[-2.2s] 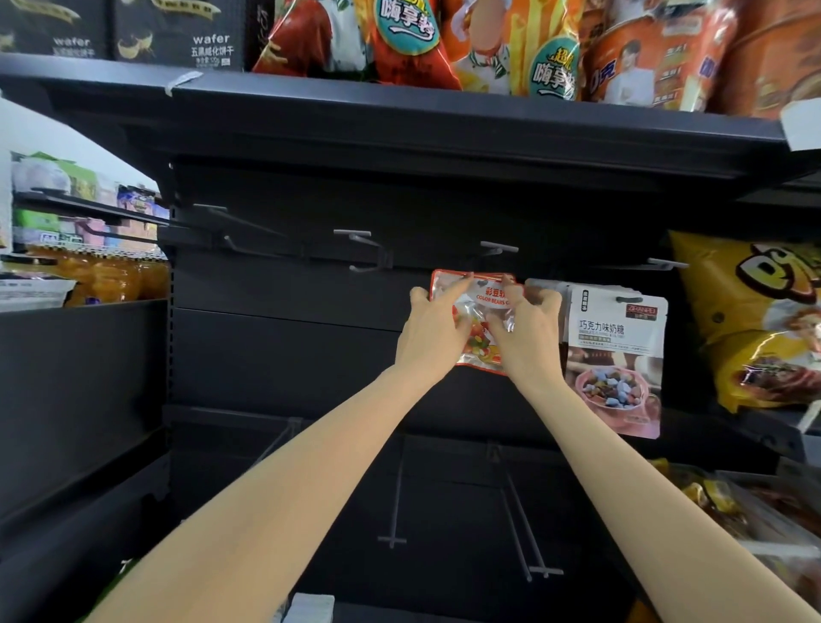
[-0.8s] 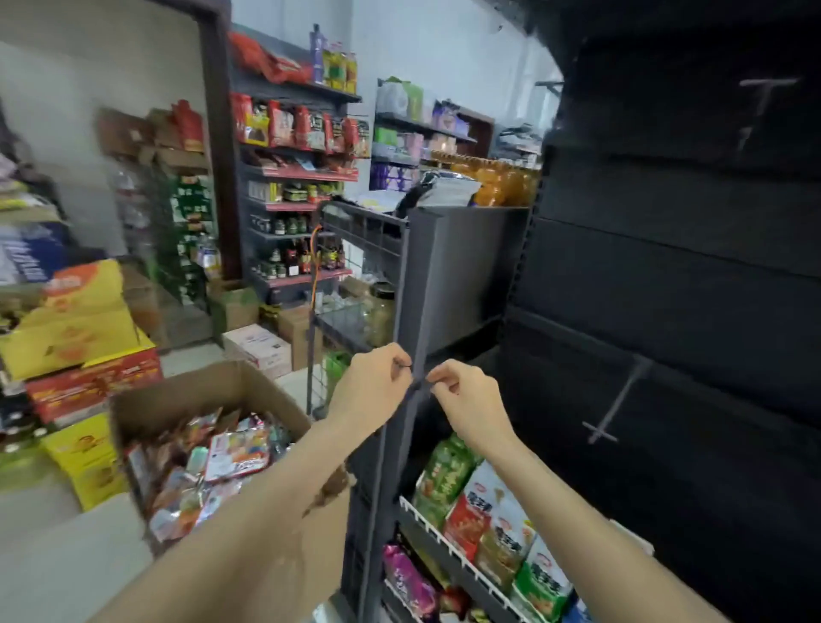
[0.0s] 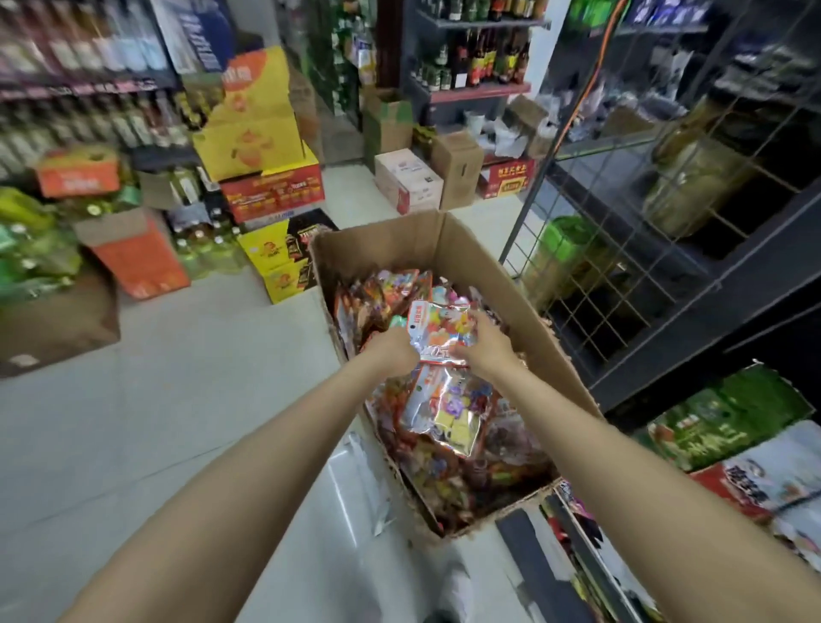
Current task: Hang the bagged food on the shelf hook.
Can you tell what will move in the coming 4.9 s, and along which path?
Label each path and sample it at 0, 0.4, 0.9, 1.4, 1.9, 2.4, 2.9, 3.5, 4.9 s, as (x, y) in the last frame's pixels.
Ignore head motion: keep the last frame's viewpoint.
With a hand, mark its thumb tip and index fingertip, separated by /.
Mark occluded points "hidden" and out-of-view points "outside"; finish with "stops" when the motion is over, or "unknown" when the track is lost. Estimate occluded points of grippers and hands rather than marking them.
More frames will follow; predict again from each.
red-edged jelly bean candy bag: (443, 331) (461, 324) (461, 350) (444, 359) (471, 345) (477, 338) outside hidden hidden
left hand: (410, 352)/(404, 353) (383, 355)/(384, 348) (400, 379)/(380, 335) (392, 348)/(378, 321) (387, 359)/(376, 337) (449, 308)/(450, 305) (669, 227)/(681, 225) unknown
right hand: (450, 347)/(468, 314) (474, 341)/(498, 283) (481, 374)/(488, 325) (460, 351)/(438, 306) (475, 356)/(483, 328) (468, 339)/(494, 316) (778, 272)/outside unknown

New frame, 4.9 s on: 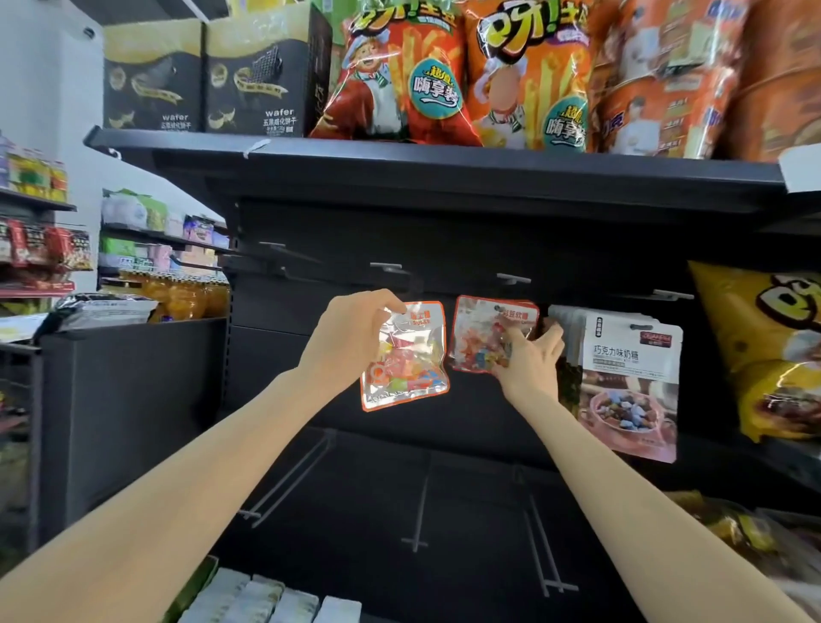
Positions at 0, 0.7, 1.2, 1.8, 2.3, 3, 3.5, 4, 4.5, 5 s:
orange-edged fruit gummy bag: (405, 356) (379, 328) (385, 335) (406, 318) (396, 315) stops
left hand: (376, 307)/(397, 303) (359, 284)/(370, 277) (365, 302)/(379, 285) (395, 313)/(405, 286) (343, 320)/(350, 310) outside outside outside outside outside
right hand: (500, 365)/(509, 330) (393, 302)/(402, 272) (401, 316)/(412, 283) (410, 311)/(419, 283) (381, 333)/(379, 318) outside outside outside outside outside

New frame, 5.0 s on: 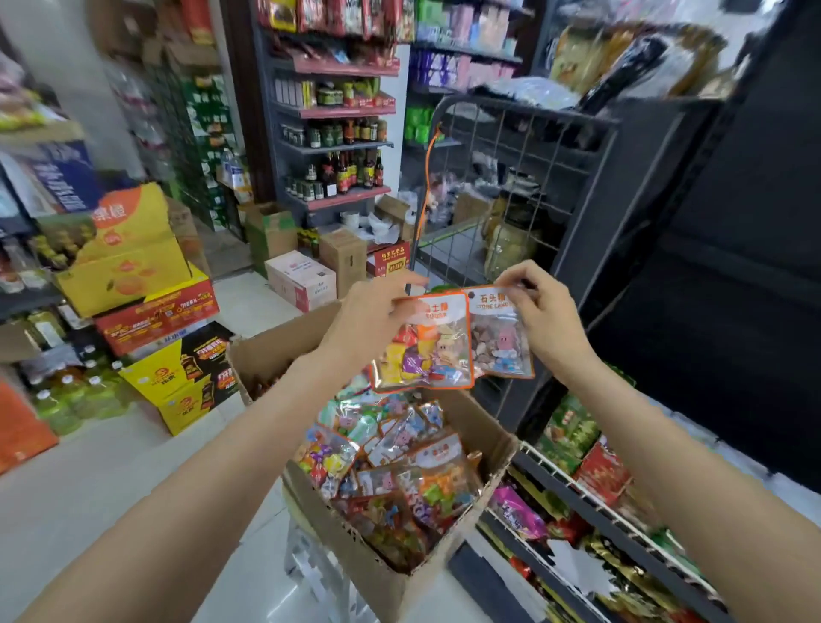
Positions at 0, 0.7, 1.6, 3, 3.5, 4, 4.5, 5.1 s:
yellow and purple candy bag: (422, 342) outside outside outside stops
stone candy bag: (498, 334) hidden outside outside outside outside outside outside
left hand: (419, 300)/(428, 278) outside outside outside outside outside outside (486, 353)/(482, 353)
right hand: (509, 290)/(495, 289) outside unknown

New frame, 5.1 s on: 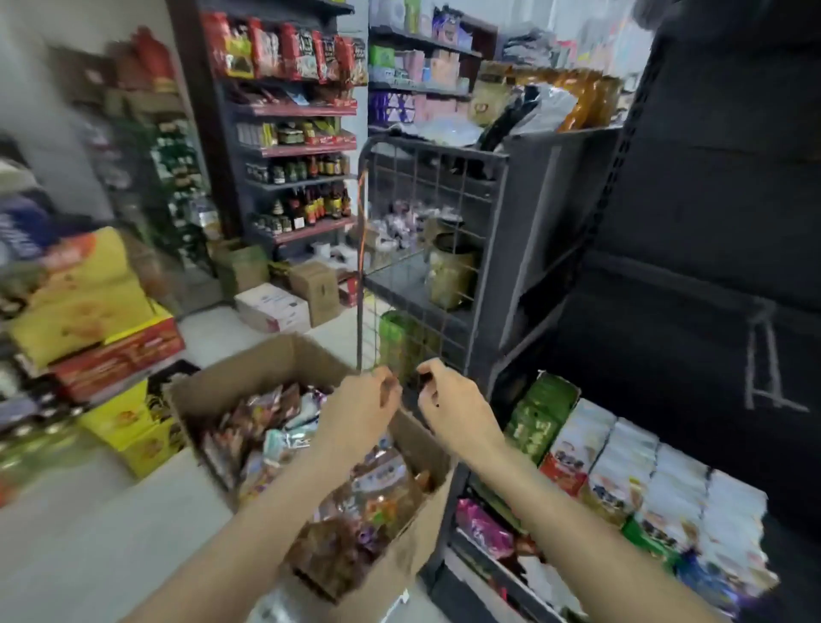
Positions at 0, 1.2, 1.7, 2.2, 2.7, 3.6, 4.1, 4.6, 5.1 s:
orange and green candy bag: (390, 492) (364, 474) (394, 364) (769, 250) outside outside outside outside outside
stone candy bag: hidden hidden (388, 315) (809, 154) outside outside outside outside outside
left hand: (395, 385)/(394, 386) (299, 454)/(310, 443) (359, 307)/(362, 318) (746, 176)/(767, 164) outside outside outside outside outside
right hand: (423, 386)/(418, 368) (371, 446)/(369, 448) (406, 329)/(405, 333) outside outside outside outside outside outside

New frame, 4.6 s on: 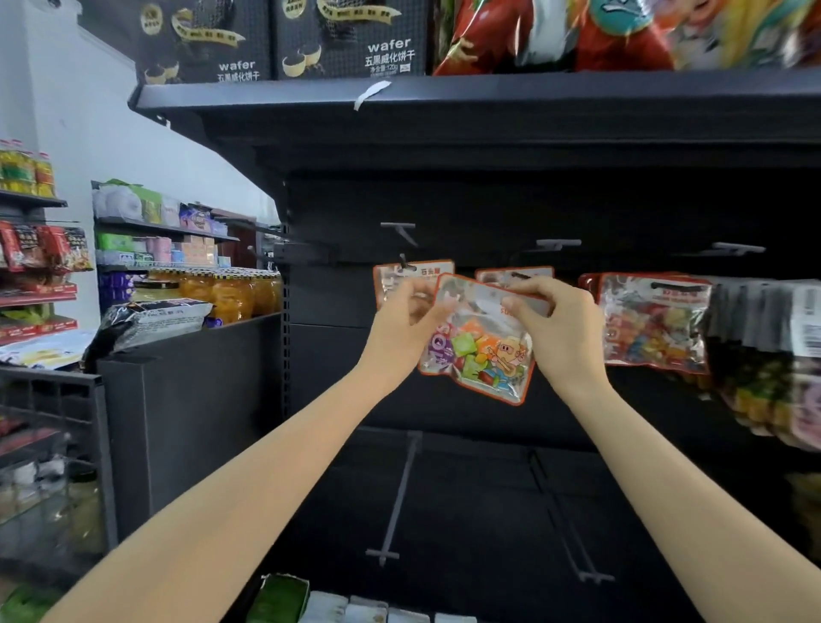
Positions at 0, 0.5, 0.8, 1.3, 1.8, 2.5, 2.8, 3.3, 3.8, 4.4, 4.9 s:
orange and green candy bag: (478, 340) (538, 337) (533, 328) (517, 312) stops
stone candy bag: hidden hidden hidden hidden hidden hidden outside outside outside (212, 407) (510, 327)
stone candy bag: hidden hidden hidden hidden hidden hidden hidden hidden outside (219, 473) (439, 351)
left hand: (452, 297)/(442, 295) (510, 289)/(503, 307) (504, 281)/(497, 300) (490, 284)/(483, 279) (467, 304)/(465, 290) outside outside outside outside (186, 388)/(180, 407) (424, 309)/(431, 321)
right hand: (509, 294)/(505, 284) (572, 281)/(564, 279) (566, 271)/(558, 271) (555, 293)/(548, 279) (510, 312)/(504, 299) outside outside outside outside (225, 403)/(253, 327) (523, 330)/(525, 277)

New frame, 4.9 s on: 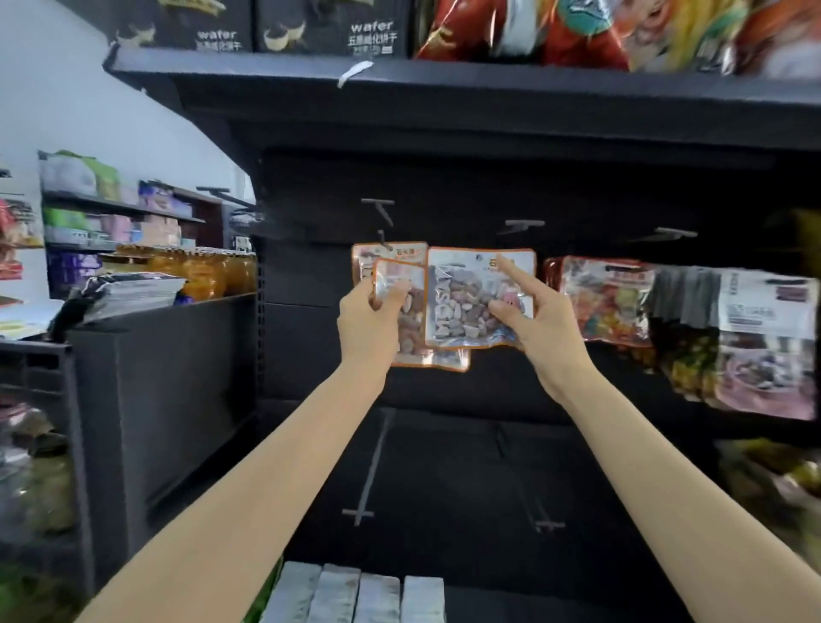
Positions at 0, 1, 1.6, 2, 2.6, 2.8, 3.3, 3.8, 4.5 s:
stone candy bag: (480, 298) (383, 278) (392, 272) hidden hidden hidden hidden hidden hidden
stone candy bag: (414, 321) (310, 281) (334, 297) (376, 274) (391, 279) (392, 278) (396, 275) (396, 275) hidden
left hand: (401, 281)/(407, 293) (298, 246)/(291, 252) (313, 255)/(308, 266) (350, 234)/(340, 196) (371, 270)/(369, 233) (376, 281)/(374, 242) (347, 282)/(351, 256) (40, 489)/(55, 475) outside
right hand: (491, 301)/(494, 253) (391, 274)/(402, 230) (394, 286)/(403, 259) (397, 246)/(387, 219) (401, 274)/(402, 230) (399, 296)/(399, 243) (374, 290)/(371, 270) (107, 484)/(87, 487) outside

